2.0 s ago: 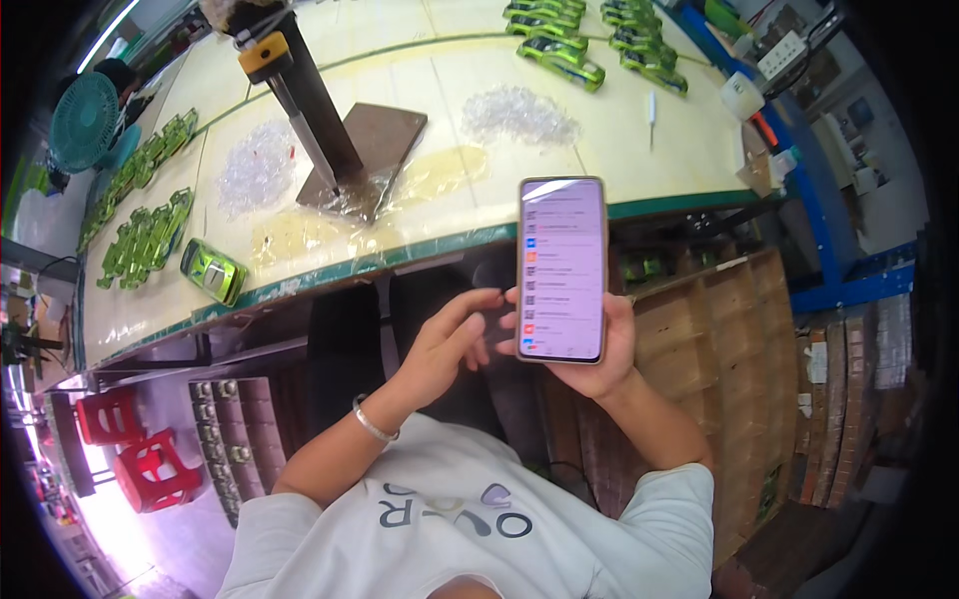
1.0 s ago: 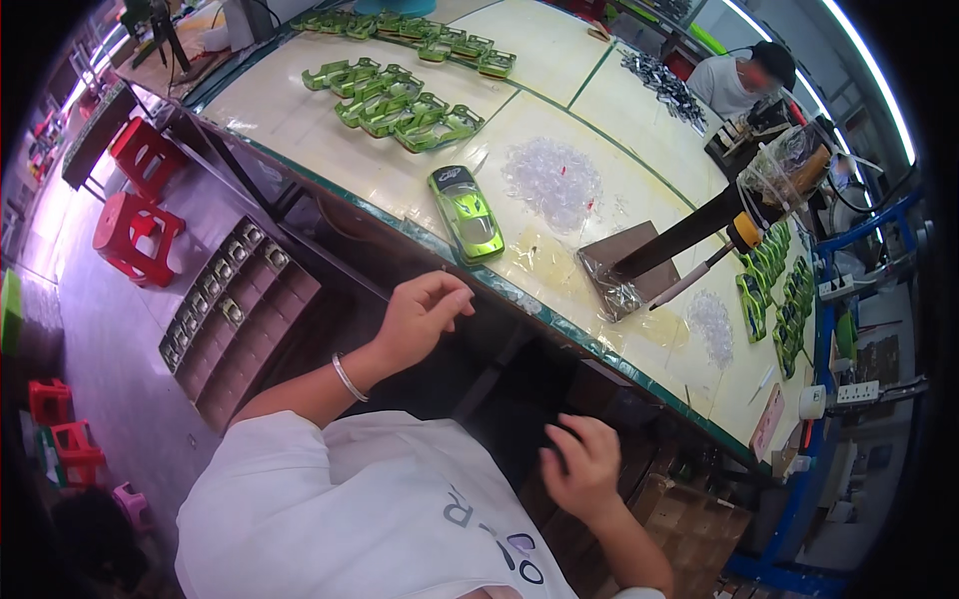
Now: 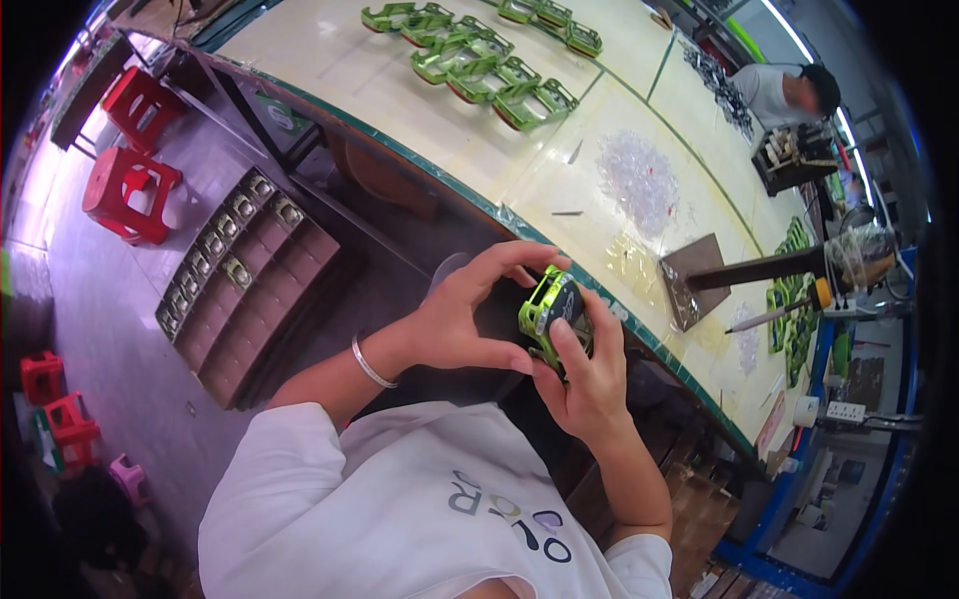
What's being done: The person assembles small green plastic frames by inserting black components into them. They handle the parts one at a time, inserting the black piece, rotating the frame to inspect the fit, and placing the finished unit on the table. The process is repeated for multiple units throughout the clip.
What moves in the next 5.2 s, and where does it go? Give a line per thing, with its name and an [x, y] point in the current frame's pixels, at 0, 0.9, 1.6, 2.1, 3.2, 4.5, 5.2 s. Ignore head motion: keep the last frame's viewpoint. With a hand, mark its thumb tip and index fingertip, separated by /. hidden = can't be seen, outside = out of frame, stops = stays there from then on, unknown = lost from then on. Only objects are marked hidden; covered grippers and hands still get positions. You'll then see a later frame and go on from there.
green toy car shell: [554, 319] [666, 413] [739, 384] [753, 387] [745, 380] [778, 375] [762, 377]
left hand: [537, 363]/[552, 255] [650, 443]/[656, 345] [721, 393]/[709, 321] [738, 393]/[709, 326] [705, 406]/[698, 313] unknown
right hand: [534, 358]/[546, 321] [685, 404]/[667, 366] [744, 377]/[724, 337] [749, 380]/[728, 341] [734, 368]/[709, 343] [740, 360]/[726, 349] [730, 354]/[713, 350]

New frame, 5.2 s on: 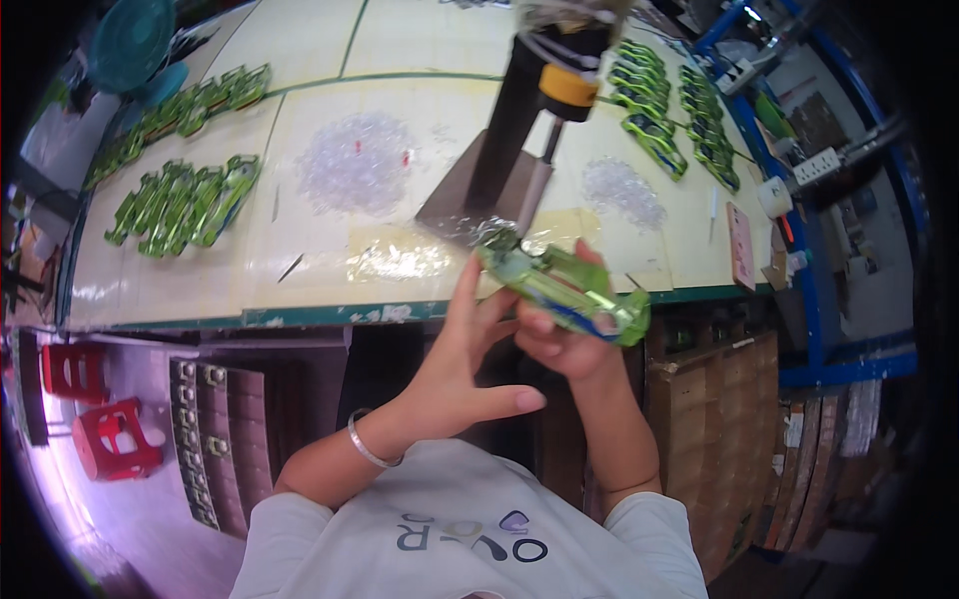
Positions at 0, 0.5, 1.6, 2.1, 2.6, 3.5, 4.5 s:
green toy car shell: [566, 288] [723, 225] [643, 111] [652, 103] stops
green toy car shell: [226, 201] [226, 201] [226, 201] [226, 201] [225, 191] [503, 391] [547, 370]
left hand: [542, 399]/[477, 253] [349, 303]/[345, 288] [282, 264]/[288, 266] [321, 255]/[323, 258] [238, 215]/[228, 216] [314, 202]/[311, 199] [324, 191]/[319, 188]
right hand: [585, 242]/[534, 268] [715, 219]/[697, 199] [621, 125]/[632, 99] [669, 139]/[679, 113] [561, 389]/[554, 348] [498, 394]/[480, 342] [543, 374]/[527, 332]

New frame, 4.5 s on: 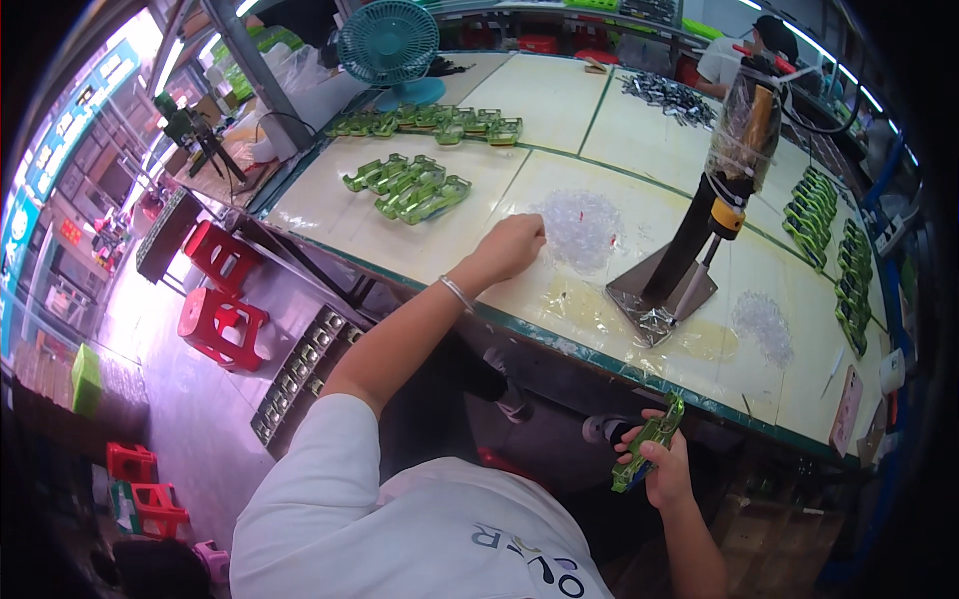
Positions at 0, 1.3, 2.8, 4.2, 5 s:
green toy car shell: [649, 443] [662, 440] [620, 451] [609, 460] [614, 452]
left hand: [542, 239]/[538, 236] [618, 452]/[646, 432] [601, 408]/[616, 412] [599, 425]/[612, 427] [609, 442]/[627, 435]
right hand: [643, 447]/[646, 414] [629, 466]/[667, 415] [766, 367]/[773, 366] [760, 380]/[761, 385] [649, 449]/[651, 448]

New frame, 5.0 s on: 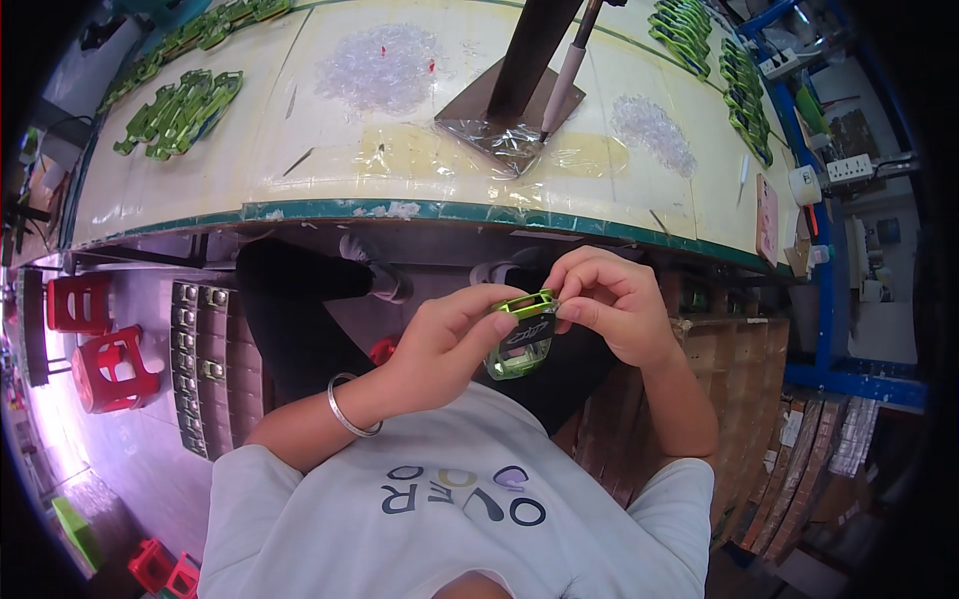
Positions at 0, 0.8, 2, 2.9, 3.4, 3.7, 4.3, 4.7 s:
green toy car shell: [521, 334] [525, 342] [556, 279] [585, 203] [593, 196] [599, 196] [577, 202] [591, 183]
left hand: [509, 317]/[528, 299] [518, 342]/[534, 320] [509, 285]/[533, 212] [559, 207]/[550, 146] [569, 189]/[552, 146] [578, 193]/[548, 149] [566, 238]/[524, 146] [546, 322]/[508, 145]
right hand: [564, 310]/[566, 308] [568, 346]/[552, 305] [597, 245]/[551, 205] [641, 175]/[556, 141] [651, 175]/[575, 144] [659, 183]/[568, 156] [637, 179]/[552, 163] [637, 167]/[584, 166]

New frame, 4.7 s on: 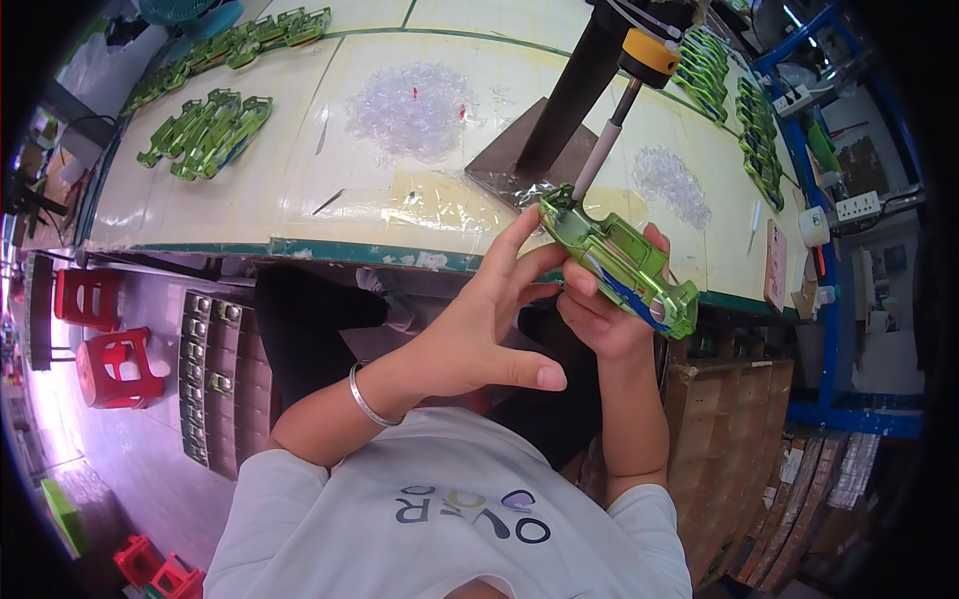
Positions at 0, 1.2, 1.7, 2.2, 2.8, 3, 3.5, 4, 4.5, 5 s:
green toy car shell: [617, 262] [628, 263] [611, 300] [736, 189] [711, 138] [702, 122] stops
green toy car shell: [240, 135] [240, 135] [240, 135] [240, 135] [240, 135] [240, 135] [315, 227] [505, 363] [540, 363] [582, 335]
right hand: [656, 228]/[608, 231] [655, 225]/[611, 234] [647, 270]/[583, 270] [729, 187]/[735, 173] [708, 175]/[712, 150] [708, 230]/[712, 209] [586, 317]/[596, 301] [490, 401]/[488, 320] [529, 402]/[535, 317] [561, 387]/[590, 298]

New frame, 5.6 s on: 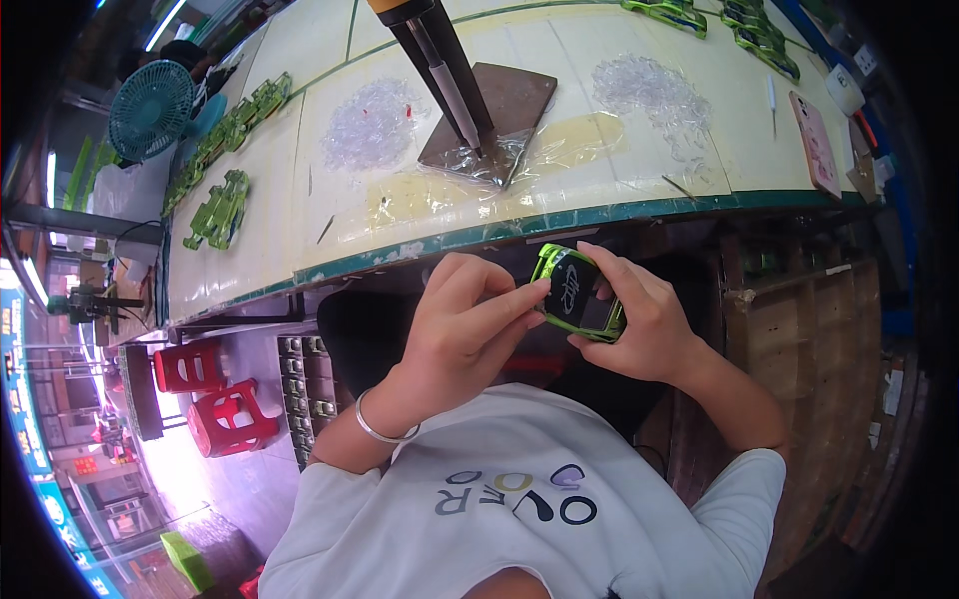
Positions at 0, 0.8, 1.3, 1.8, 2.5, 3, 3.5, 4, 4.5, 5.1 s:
green toy car shell: [577, 292] [572, 283] [560, 323] [553, 327] [566, 337] [573, 345] [569, 343] [575, 358] [561, 352] [576, 294]
left hand: [525, 319]/[543, 287] [532, 322]/[538, 262] [505, 286]/[528, 267] [504, 296]/[524, 275] [538, 311]/[557, 282] [559, 338]/[576, 299] [562, 342]/[576, 306] [565, 363]/[586, 328] [550, 353]/[568, 324] [540, 294]/[561, 269]
right hand: [585, 334]/[586, 247] [579, 327]/[584, 245] [698, 184]/[704, 168] [730, 171]/[730, 175] [711, 177]/[711, 179] [614, 321]/[614, 314] [610, 326]/[615, 318] [606, 350]/[599, 333] [591, 341]/[581, 324] [562, 335]/[553, 298]

